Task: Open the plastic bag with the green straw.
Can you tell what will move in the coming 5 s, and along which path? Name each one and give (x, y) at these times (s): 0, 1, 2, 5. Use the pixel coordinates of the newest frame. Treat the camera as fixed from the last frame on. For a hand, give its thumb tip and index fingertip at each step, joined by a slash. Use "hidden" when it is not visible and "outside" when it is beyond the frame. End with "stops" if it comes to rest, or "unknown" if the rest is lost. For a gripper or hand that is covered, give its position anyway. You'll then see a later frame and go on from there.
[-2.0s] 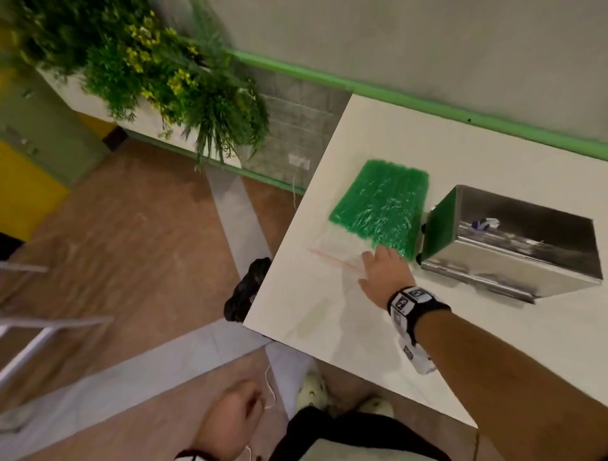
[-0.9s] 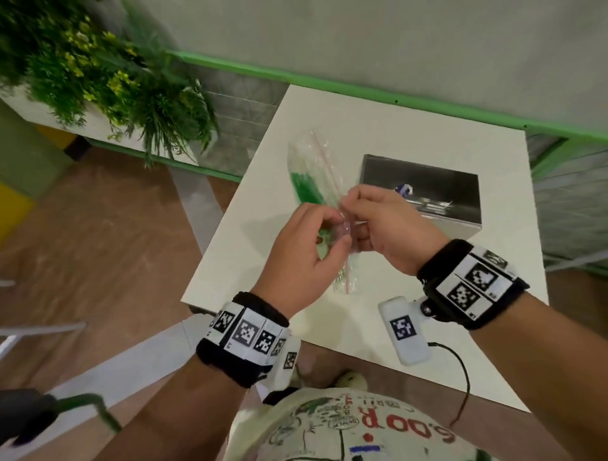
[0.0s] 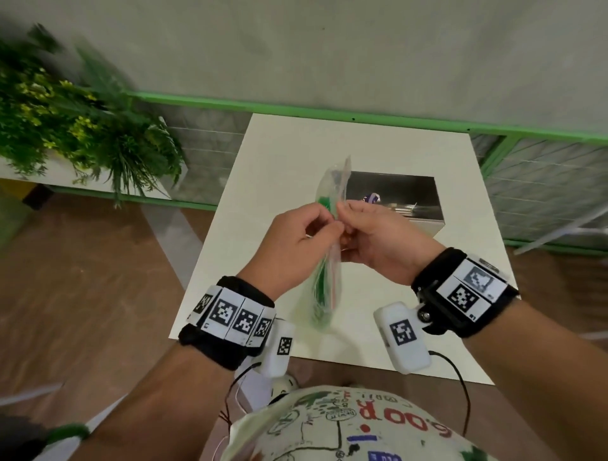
clear plastic zip bag: (329, 247) (306, 242) (306, 265) (325, 293)
bundle of green straws: (323, 261) (305, 252) (305, 269) (319, 271)
left hand: (337, 225)/(334, 238) (248, 195)/(237, 213) (304, 260)/(312, 247) (320, 315)/(317, 278)
right hand: (334, 205)/(334, 227) (402, 221)/(414, 221) (322, 304)/(315, 263) unknown

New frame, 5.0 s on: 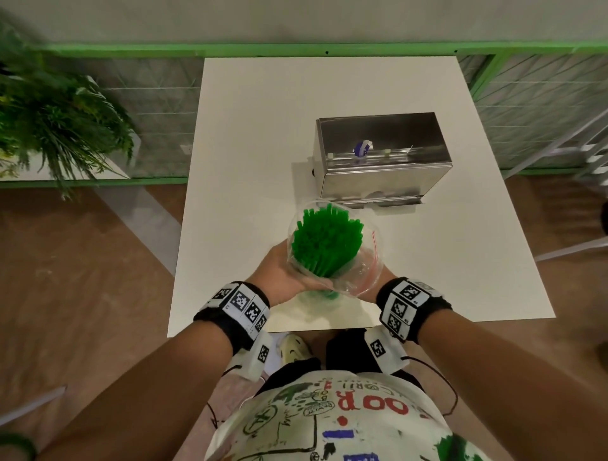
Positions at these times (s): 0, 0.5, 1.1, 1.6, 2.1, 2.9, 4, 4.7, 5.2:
clear plastic zip bag: (337, 266) (335, 272) (333, 235) (331, 172) (346, 164) (331, 145) (354, 135) (353, 128) (353, 134)
bundle of green straws: (327, 242) (328, 244) (338, 190) (349, 145) (366, 138) (357, 123) (373, 126) (375, 114) (373, 126)
left hand: (333, 288)/(323, 248) (327, 292)/(316, 257) (322, 256)/(331, 228) (350, 182)/(340, 154) (362, 157)/(341, 136) (333, 152)/(327, 136) (378, 152)/(342, 136) (355, 146)/(335, 126) (361, 154)/(339, 136)

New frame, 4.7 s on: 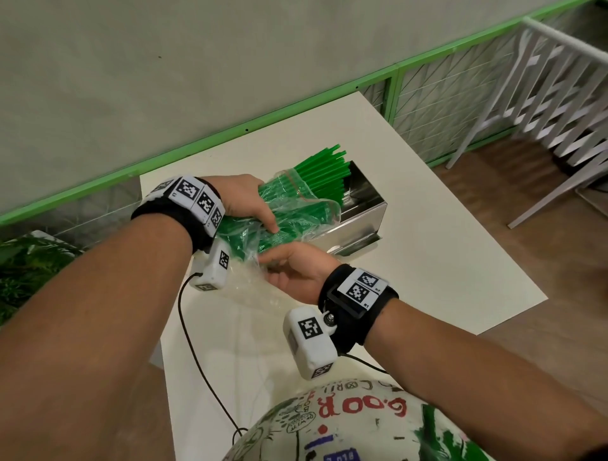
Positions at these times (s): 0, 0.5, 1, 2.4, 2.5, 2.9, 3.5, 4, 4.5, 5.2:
clear plastic zip bag: (277, 219) (281, 221) (275, 217) (273, 219) (273, 219) (276, 222) (269, 224) (266, 227) (258, 227) (256, 233)
left hand: (284, 236)/(265, 216) (295, 238)/(272, 222) (288, 227)/(266, 219) (287, 226)/(262, 214) (292, 227)/(266, 215) (291, 233)/(267, 219) (279, 234)/(261, 211) (277, 237)/(256, 217) (264, 232)/(253, 217) (262, 235)/(253, 221)
right hand: (261, 265)/(255, 259) (264, 265)/(264, 247) (270, 253)/(266, 241) (278, 244)/(261, 234) (276, 248)/(260, 234) (259, 257)/(256, 243) (273, 241)/(255, 237) (261, 248)/(250, 244) (265, 241)/(251, 242) (263, 240)/(245, 241)

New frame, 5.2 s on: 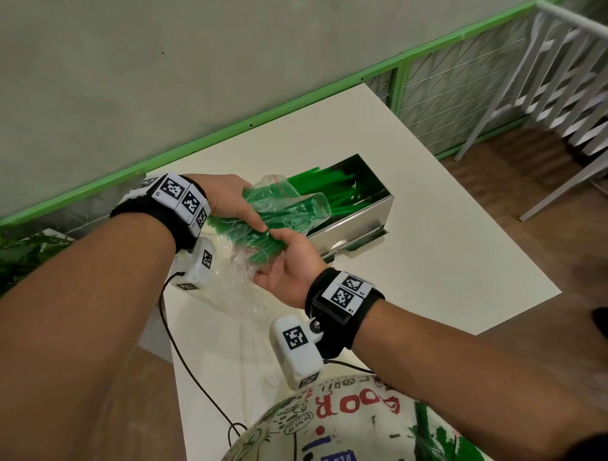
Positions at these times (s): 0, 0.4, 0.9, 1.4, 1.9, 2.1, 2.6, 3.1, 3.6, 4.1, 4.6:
clear plastic zip bag: (261, 228) (262, 230) (254, 232) (243, 237) (231, 244) (229, 247) (228, 251) (223, 245) (206, 259) (179, 278) (155, 285)
bundle of green straws: (293, 204) (302, 204) (298, 202) (292, 204) (288, 212) (286, 213) (286, 215) (287, 214) (289, 216) (283, 217) (283, 217)
left hand: (267, 231)/(258, 216) (268, 233)/(258, 217) (253, 224)/(252, 209) (238, 224)/(241, 210) (226, 234)/(234, 221) (226, 238)/(229, 224) (226, 241)/(232, 220) (224, 235)/(226, 201) (207, 246)/(209, 217) (179, 262)/(178, 249) (151, 259)/(156, 236)
right hand: (268, 235)/(250, 236) (269, 237)/(252, 240) (264, 238)/(252, 241) (249, 239)/(243, 242) (237, 247)/(230, 251) (237, 249)/(227, 252) (236, 252)/(225, 258) (235, 248)/(226, 249) (216, 262)/(205, 271) (193, 281)/(187, 294) (199, 296)/(194, 293)

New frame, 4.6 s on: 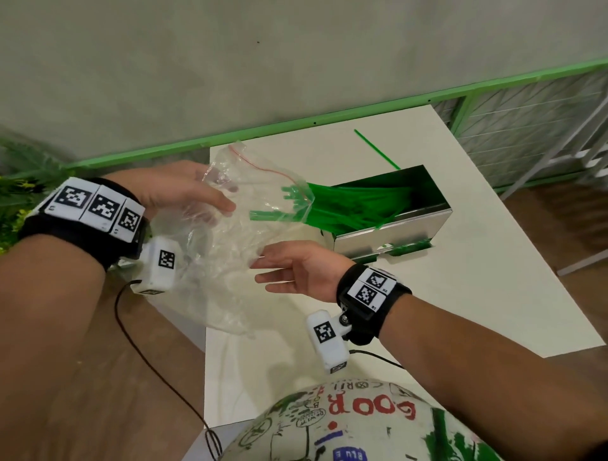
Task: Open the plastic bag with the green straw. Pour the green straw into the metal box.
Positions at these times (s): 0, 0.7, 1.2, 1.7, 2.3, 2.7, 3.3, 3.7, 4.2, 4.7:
clear plastic zip bag: (228, 238) (220, 245) (193, 263) (220, 284) (359, 290) stops
metal box: (388, 215) (388, 215) (388, 215) (388, 215) (385, 220) (375, 224) (371, 224) (379, 218) (383, 216) (383, 216)
left hand: (237, 212)/(241, 194) (234, 224)/(234, 207) (189, 233)/(210, 225) (211, 254)/(219, 262) (234, 191)/(226, 193) (302, 178)/(278, 182) (304, 182)/(289, 197) (323, 193)/(323, 194) (342, 196)/(318, 202) (292, 215)/(280, 211)
right hand: (267, 256)/(259, 253) (293, 266)/(289, 265) (308, 272)/(306, 269) (330, 272)/(328, 268) (404, 257)/(399, 254) (415, 215)/(403, 192) (397, 213)/(389, 205) (387, 208)/(383, 201) (427, 148)/(423, 146) (396, 180)/(395, 176)

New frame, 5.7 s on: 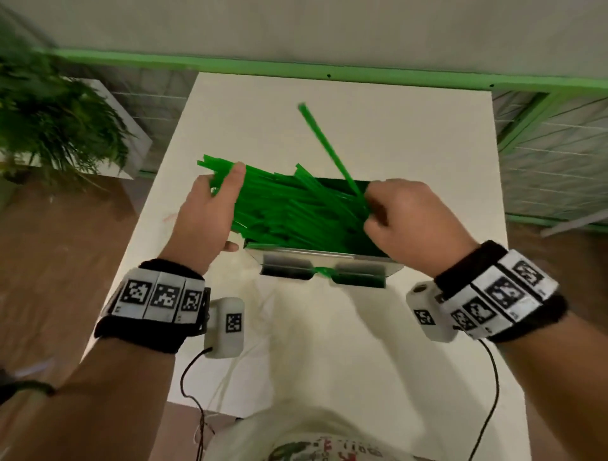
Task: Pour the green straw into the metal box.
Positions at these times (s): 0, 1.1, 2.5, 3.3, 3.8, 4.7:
bundle of green straws: (290, 211) (274, 208) (279, 206) stops
left hand: (235, 159)/(232, 177) (239, 182)/(238, 181) (264, 174)/(257, 184) (243, 184)/(242, 187) (247, 200)/(222, 184) (257, 157)/(240, 159)
right hand: (374, 218)/(375, 217) (305, 235)/(329, 206) (298, 246)/(308, 214) (292, 238)/(327, 196) (339, 245)/(344, 185) (315, 241)/(308, 187)

